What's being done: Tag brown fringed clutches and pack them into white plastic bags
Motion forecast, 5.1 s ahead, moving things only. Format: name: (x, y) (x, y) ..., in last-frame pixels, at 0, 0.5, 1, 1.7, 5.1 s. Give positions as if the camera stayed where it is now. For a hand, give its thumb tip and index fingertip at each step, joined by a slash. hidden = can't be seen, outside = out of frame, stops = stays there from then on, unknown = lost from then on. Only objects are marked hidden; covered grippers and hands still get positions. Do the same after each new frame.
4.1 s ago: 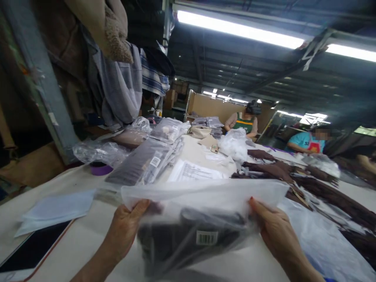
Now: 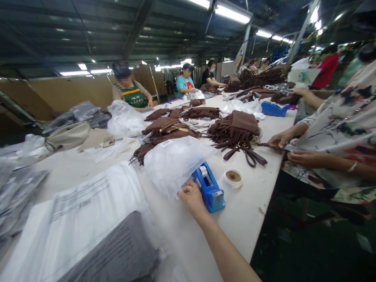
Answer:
translucent plastic bag with brown clutch inside: (112, 257) outside outside outside outside
small white translucent packet: (181, 190) (185, 235) outside (170, 281) outside
right hand: (179, 194)/(181, 197) (189, 248)/(196, 254) outside/(157, 248) (162, 265)/(165, 256) outside

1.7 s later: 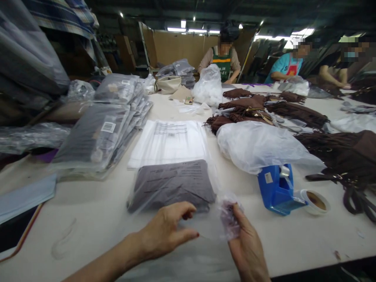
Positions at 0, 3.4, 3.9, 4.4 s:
translucent plastic bag with brown clutch inside: (172, 192) (169, 196) (173, 200) (173, 200)
small white translucent packet: (229, 217) (173, 187) stops
left hand: (194, 239)/(195, 220) (107, 245)/(128, 233) (119, 210)/(124, 214) (121, 204)/(118, 208)
right hand: (234, 204)/(232, 202) (224, 227)/(213, 219) unknown

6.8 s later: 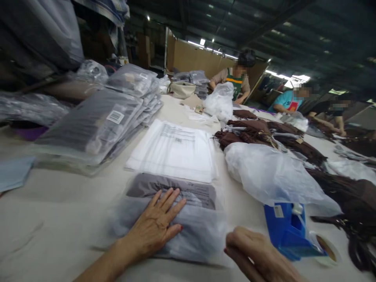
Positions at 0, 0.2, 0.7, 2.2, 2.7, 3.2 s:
strip of clear tape: (233, 229) (201, 205) hidden hidden hidden hidden
strip of clear tape: hidden hidden hidden (324, 244) (306, 263) (170, 226)

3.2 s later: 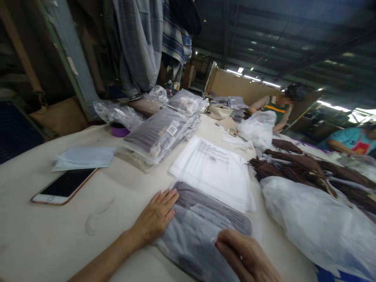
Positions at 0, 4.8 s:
left hand: (173, 210)/(180, 197) (283, 226)/(327, 207)
right hand: (218, 244)/(220, 258) outside

